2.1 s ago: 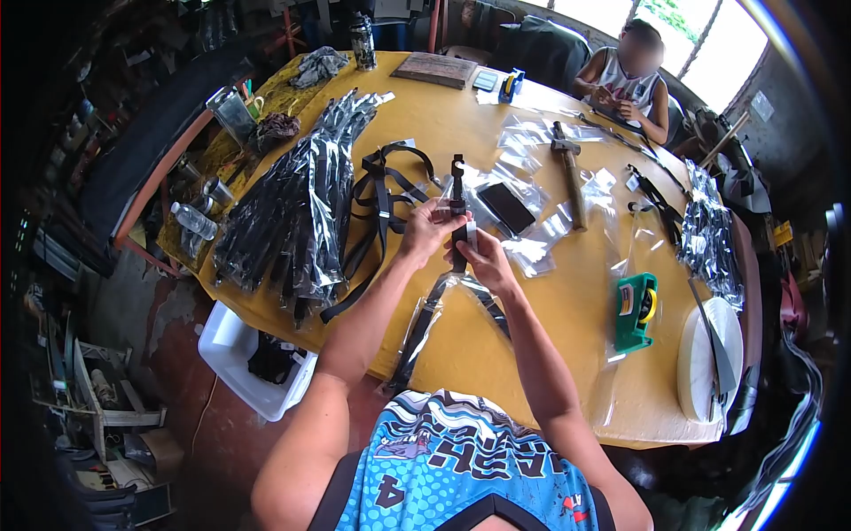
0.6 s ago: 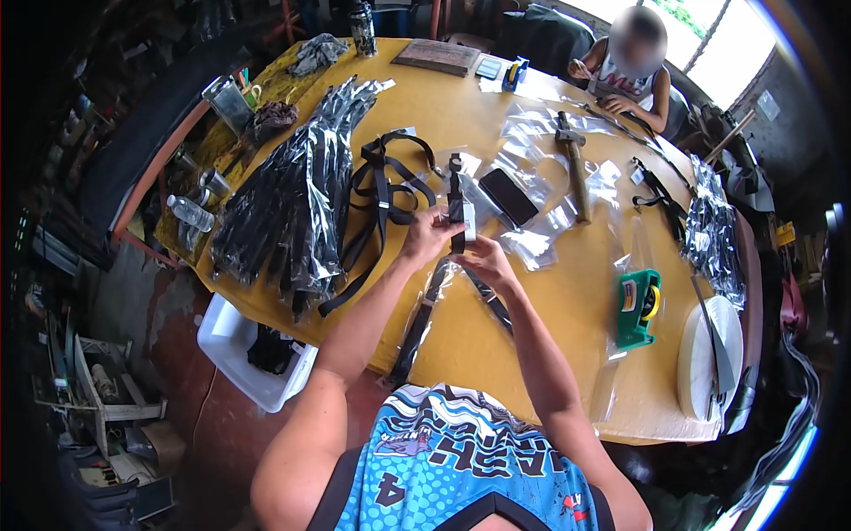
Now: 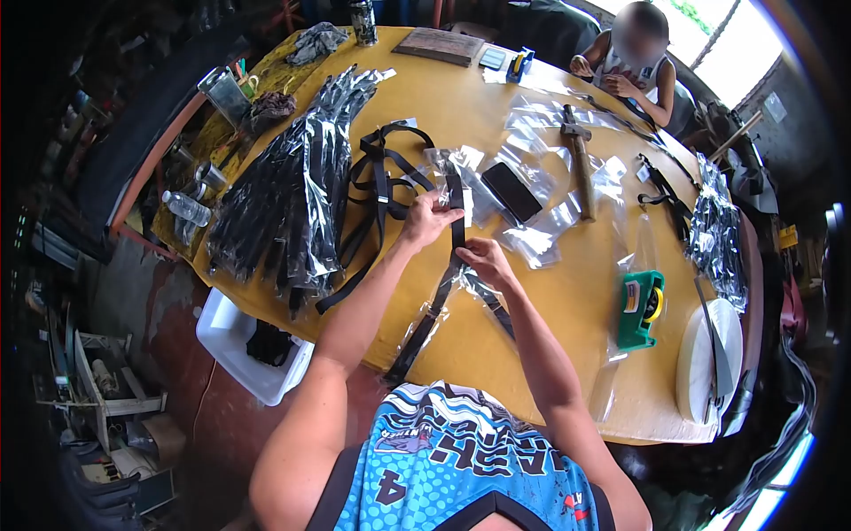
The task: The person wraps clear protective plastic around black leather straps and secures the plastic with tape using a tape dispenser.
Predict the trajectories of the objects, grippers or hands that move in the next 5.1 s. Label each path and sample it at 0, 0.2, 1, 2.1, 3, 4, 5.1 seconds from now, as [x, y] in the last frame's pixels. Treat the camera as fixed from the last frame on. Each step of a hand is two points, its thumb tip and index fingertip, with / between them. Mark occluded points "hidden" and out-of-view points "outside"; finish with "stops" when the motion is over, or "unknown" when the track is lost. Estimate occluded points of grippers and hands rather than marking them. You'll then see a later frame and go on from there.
black Y-shaped leather strap: [459, 244] [458, 243] [458, 246] [458, 259] stops
short clear plastic sleeve: [453, 179] [455, 178] [449, 203] [451, 213] [451, 217] stops
left hand: [461, 214]/[459, 199] [461, 223]/[459, 211] [459, 233]/[459, 227] [449, 230]/[466, 242] [460, 260]/[458, 246] [460, 271]/[452, 257] [460, 272]/[449, 257]
right hand: [458, 251]/[459, 252] [458, 248]/[460, 250] [460, 256]/[461, 254] [460, 269]/[465, 263] [462, 267]/[466, 261] [464, 251]/[464, 261] [464, 263]/[464, 260]

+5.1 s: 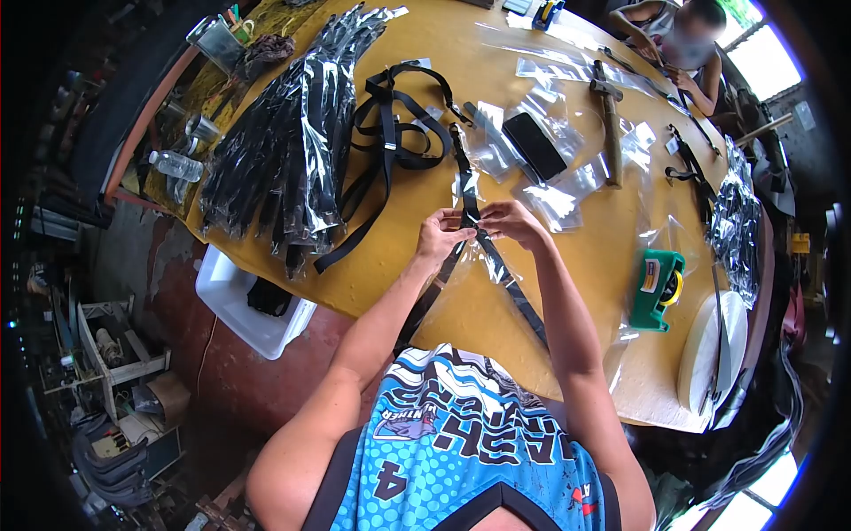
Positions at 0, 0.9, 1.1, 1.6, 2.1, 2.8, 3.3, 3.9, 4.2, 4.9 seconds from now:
right hand: [479, 222]/[479, 219] [482, 216]/[482, 223] [483, 215]/[484, 219] [481, 216]/[482, 220] [480, 228]/[482, 227] [474, 228]/[479, 231] [473, 227]/[479, 230] [601, 259]/[600, 257] [667, 321]/[664, 320] [670, 333]/[664, 336]

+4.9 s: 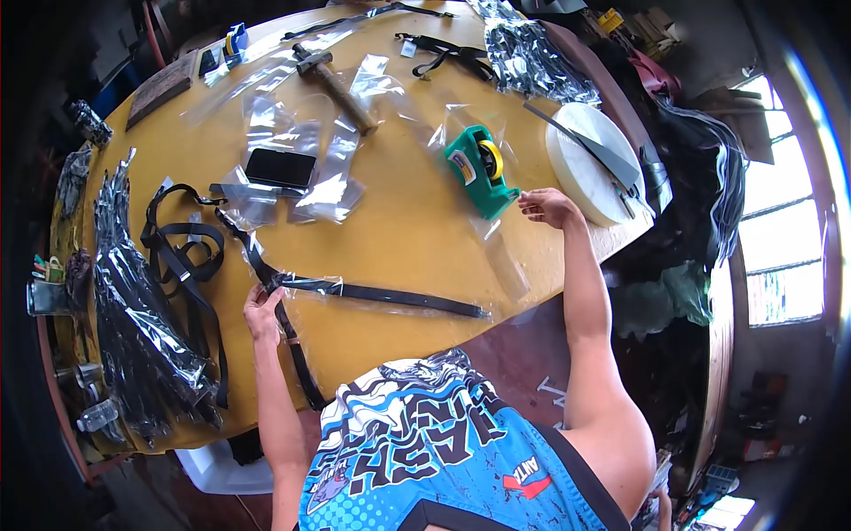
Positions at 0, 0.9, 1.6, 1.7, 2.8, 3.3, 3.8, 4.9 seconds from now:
black Y-shaped leather strap: [271, 279] [274, 282] [267, 282] [266, 282] [264, 278] [267, 279] [266, 279] [268, 191]
short clear plastic sleeve: [249, 243] [252, 243] [251, 241] [252, 241] [246, 242] [250, 242] [250, 243] [253, 125]
left hand: [280, 289]/[271, 282] [282, 292]/[271, 279] [281, 291]/[269, 279] [281, 291]/[269, 278] [269, 286]/[270, 279] [266, 288]/[266, 283] [270, 285]/[266, 279] [271, 200]/[254, 181]
right hand: [522, 194]/[520, 201] [512, 220]/[521, 223] [270, 286]/[251, 273] [269, 286]/[251, 274] [269, 279]/[254, 268] [281, 256]/[283, 245] [275, 279]/[278, 279] [243, 139]/[248, 121]

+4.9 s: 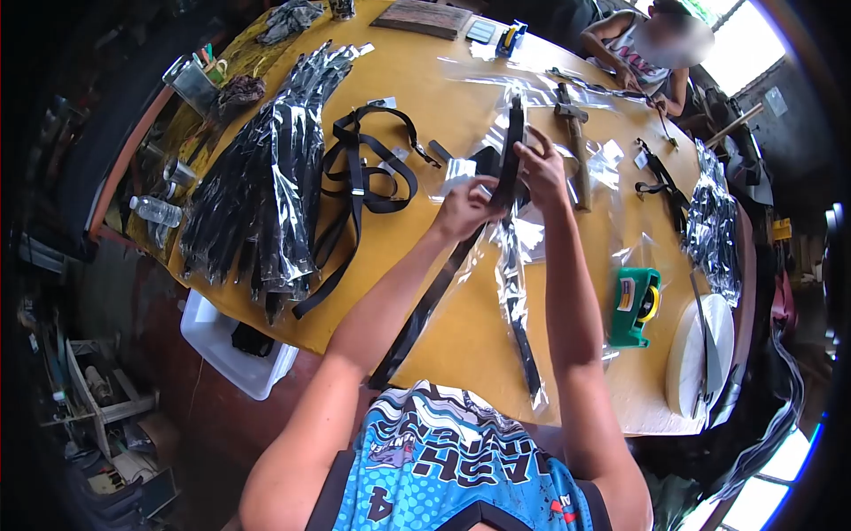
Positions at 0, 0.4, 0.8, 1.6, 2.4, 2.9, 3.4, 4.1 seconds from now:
black Y-shaped leather strap: [503, 202] [496, 198] [487, 209] [464, 221] stops
short clear plastic sleeve: [515, 133] [511, 166] stops
left hand: [506, 214]/[498, 184] [445, 251]/[421, 233] [401, 347]/[391, 338] [461, 274]/[431, 244] [368, 332]/[323, 317] [319, 352]/[285, 353] [286, 354]/[282, 355] [363, 337]/[324, 318]
right hand: [516, 145]/[524, 131] [527, 231]/[535, 226] [464, 246]/[474, 220] [462, 239]/[465, 210] [459, 241]/[462, 210] [459, 240]/[461, 210] [338, 340]/[327, 312] [349, 332]/[333, 305]

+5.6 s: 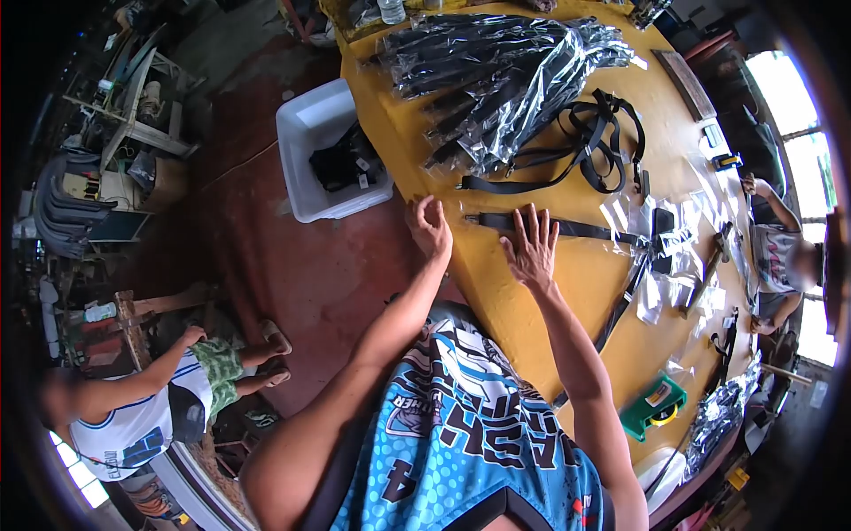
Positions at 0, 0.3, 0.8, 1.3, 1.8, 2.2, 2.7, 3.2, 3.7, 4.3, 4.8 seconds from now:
left hand: [442, 205]/[422, 193] [436, 203]/[418, 210] [408, 200]/[409, 204] [382, 198]/[392, 200] [406, 203]/[409, 199] [416, 208]/[418, 206] [442, 197]/[428, 189] [489, 242]/[481, 192] [464, 212]/[458, 192] [467, 226]/[468, 200] [462, 232]/[467, 199]

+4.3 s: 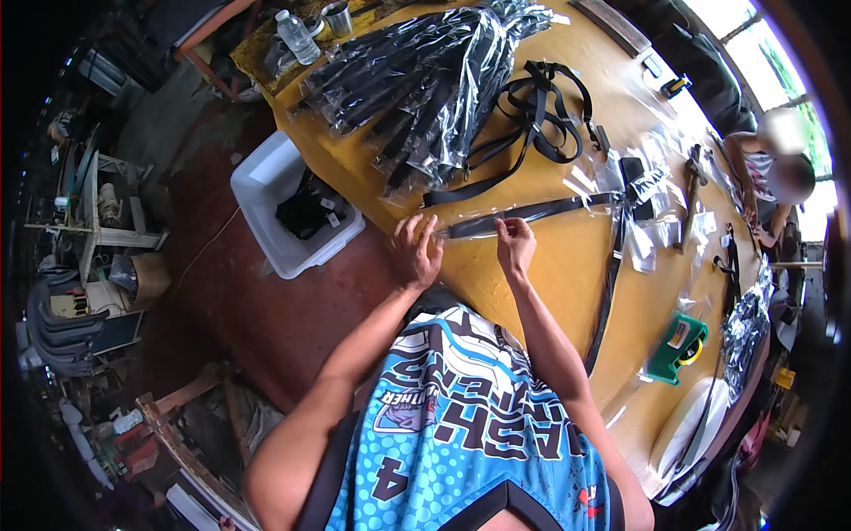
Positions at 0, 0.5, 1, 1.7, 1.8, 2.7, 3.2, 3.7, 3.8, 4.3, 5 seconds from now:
left hand: [441, 242]/[434, 217] [438, 250]/[432, 217] [440, 247]/[449, 233] [491, 226]/[498, 218] [491, 227]/[498, 219] [495, 230]/[502, 221] [492, 230]/[502, 222] [492, 230]/[502, 221] [491, 231]/[501, 221] [491, 231]/[503, 222] [488, 228]/[497, 217]
right hand: [498, 219]/[502, 224] [500, 223]/[509, 230] [500, 223]/[511, 230] [504, 221]/[515, 230] [505, 222]/[516, 231] [616, 319]/[612, 322] [685, 384]/[684, 385] [682, 374]/[677, 379] [682, 378]/[679, 382] [669, 386]/[665, 389] [532, 231]/[528, 208]

